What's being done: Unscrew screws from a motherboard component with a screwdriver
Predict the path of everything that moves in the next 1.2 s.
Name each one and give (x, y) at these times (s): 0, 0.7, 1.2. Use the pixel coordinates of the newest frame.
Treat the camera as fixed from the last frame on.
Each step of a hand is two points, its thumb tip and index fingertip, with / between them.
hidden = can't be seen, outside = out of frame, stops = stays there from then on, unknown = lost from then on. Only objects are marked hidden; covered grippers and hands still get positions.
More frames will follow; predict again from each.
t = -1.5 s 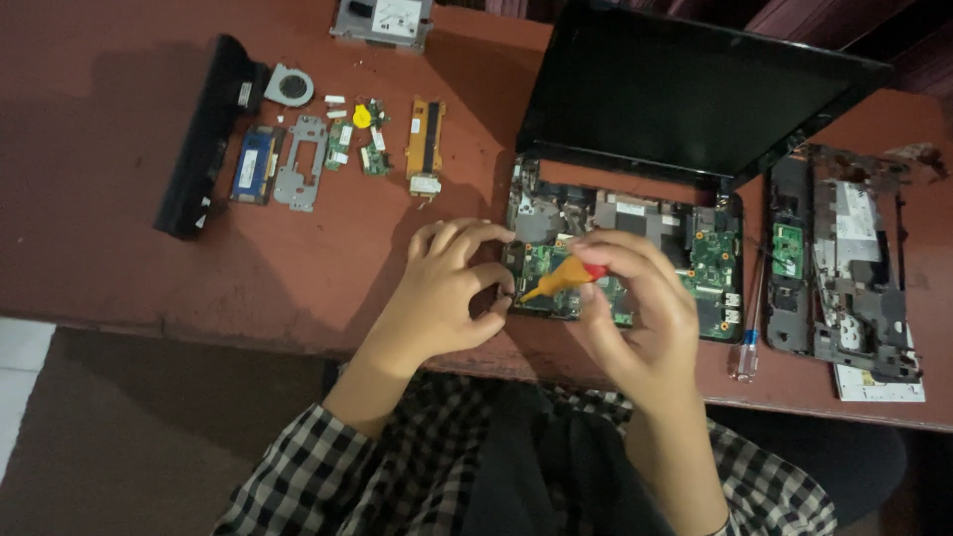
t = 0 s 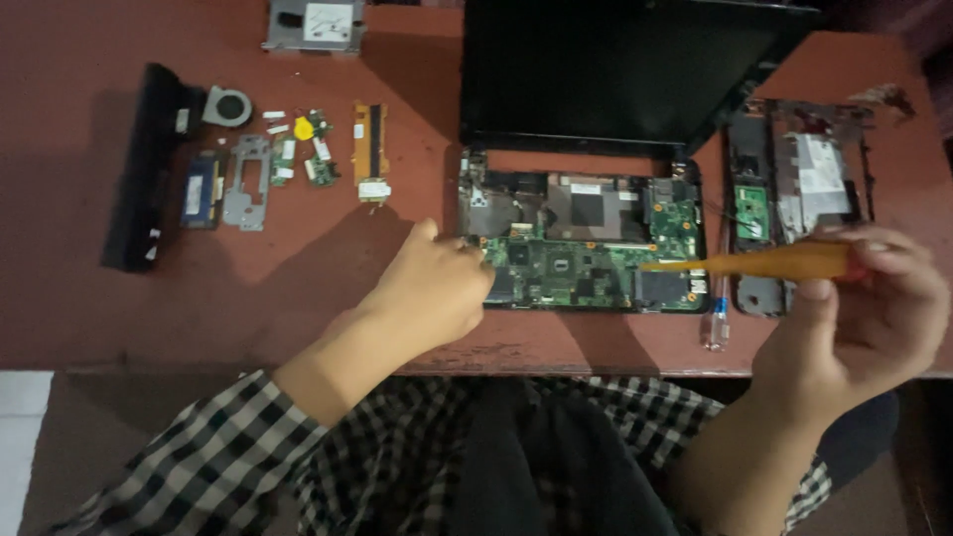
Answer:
orange screwdriver with red cap: (777, 264) (516, 267) (505, 263)
left hand: (465, 289)/(459, 292) (469, 314)/(460, 263) (465, 313)/(460, 258)
right hand: (817, 282)/(859, 255) (535, 272)/(546, 239) (528, 268)/(535, 234)

